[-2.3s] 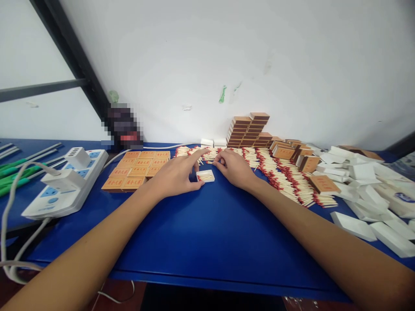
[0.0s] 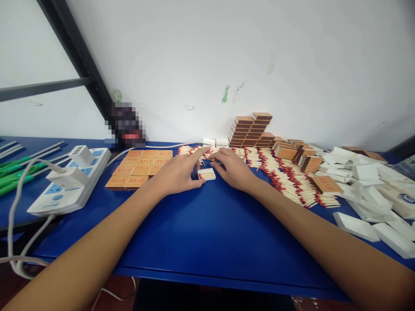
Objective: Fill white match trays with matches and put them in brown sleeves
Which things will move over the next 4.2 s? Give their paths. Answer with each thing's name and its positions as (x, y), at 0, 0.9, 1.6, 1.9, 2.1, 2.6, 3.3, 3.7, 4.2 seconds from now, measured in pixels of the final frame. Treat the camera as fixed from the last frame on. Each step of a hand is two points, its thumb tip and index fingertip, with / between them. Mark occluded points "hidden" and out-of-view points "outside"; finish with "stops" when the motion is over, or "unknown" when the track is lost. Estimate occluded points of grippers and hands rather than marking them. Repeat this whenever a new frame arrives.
right hand: (213, 163)/(208, 161) (218, 166)/(220, 170) (220, 166)/(221, 168) (220, 167)/(221, 169) (220, 165)/(221, 166) (220, 161)/(217, 161) (220, 162)/(221, 165) (220, 167)/(219, 168) (212, 171)/(215, 174)

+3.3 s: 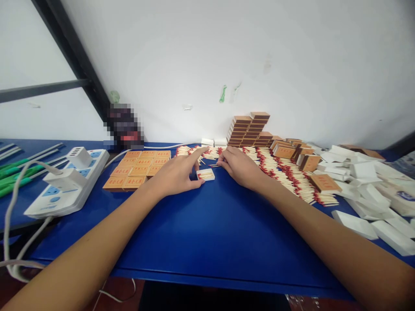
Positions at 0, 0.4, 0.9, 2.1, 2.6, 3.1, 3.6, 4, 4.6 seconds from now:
white match tray: (206, 175) (206, 175) (207, 176) (206, 175) (206, 174) (190, 164) (180, 150) (181, 154) (184, 163)
left hand: (202, 181)/(209, 149) (201, 180)/(209, 149) (202, 181)/(211, 150) (201, 180)/(209, 149) (201, 179)/(209, 149) (187, 171)/(191, 138) (177, 158)/(176, 124) (179, 161)/(180, 127) (181, 169)/(188, 139)
right hand: (219, 162)/(220, 164) (219, 167)/(218, 168) (211, 171)/(213, 174) (217, 161)/(218, 164) (211, 171)/(213, 173) (206, 163)/(210, 165) (203, 166)/(203, 169) (198, 167)/(199, 170) (211, 160)/(212, 160)

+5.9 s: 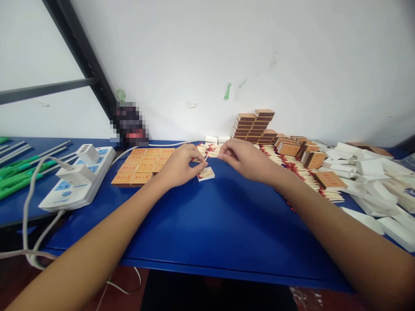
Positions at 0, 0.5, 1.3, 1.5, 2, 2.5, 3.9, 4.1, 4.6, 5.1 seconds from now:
white match tray: (206, 175) (206, 175) (206, 175) (206, 175) (206, 175) (205, 175) (194, 176) stops
left hand: (207, 163)/(205, 167) (188, 154)/(187, 157) (182, 151)/(182, 154) (185, 153)/(184, 158) (191, 158)/(189, 164) (206, 168)/(204, 170) (193, 184)/(190, 175) (193, 184)/(190, 175) (196, 184)/(192, 174) (197, 185)/(191, 175)
right hand: (220, 155)/(222, 158) (212, 169)/(214, 172) (206, 161)/(207, 163) (202, 162)/(205, 164) (212, 160)/(217, 162) (217, 156)/(223, 162) (202, 165)/(202, 166) (200, 164)/(201, 165) (211, 165)/(213, 167) (210, 167)/(211, 168)

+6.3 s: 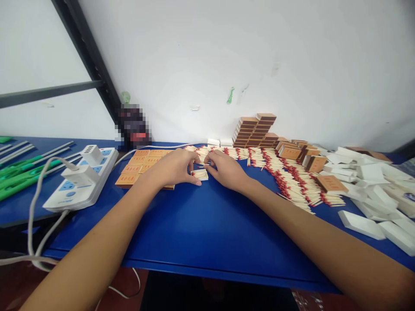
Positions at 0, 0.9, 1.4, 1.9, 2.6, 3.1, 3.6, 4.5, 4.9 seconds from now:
left hand: (200, 185)/(200, 165) (201, 185)/(202, 162) (202, 185)/(205, 158) (202, 185)/(204, 156) stops
right hand: (207, 166)/(206, 165) (211, 169)/(212, 170) (217, 167)/(218, 168) (212, 169)/(214, 171) (213, 169)/(214, 168) (210, 166)/(211, 168) (207, 172)/(208, 173) (207, 165)/(206, 167) (214, 163)/(213, 164)

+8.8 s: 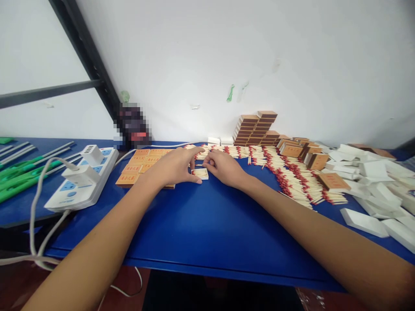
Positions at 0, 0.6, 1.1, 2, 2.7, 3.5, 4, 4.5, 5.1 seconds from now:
white match tray: (200, 175) (200, 174) (201, 175) (200, 174) (200, 174) (201, 175) (203, 174) (202, 173) (213, 175)
left hand: (201, 183)/(206, 154) (201, 182)/(206, 152) (201, 181)/(206, 153) (202, 182)/(205, 154) (201, 182)/(206, 151) (201, 182)/(206, 153) (204, 182)/(208, 156) (199, 178)/(197, 171) (206, 179)/(208, 176)
right hand: (206, 165)/(206, 166) (206, 168)/(207, 169) (206, 168)/(205, 171) (206, 163)/(205, 163) (213, 162)/(214, 163) (208, 169)/(208, 170) (212, 163)/(212, 165) (260, 129)/(258, 132) (296, 151)/(294, 148)

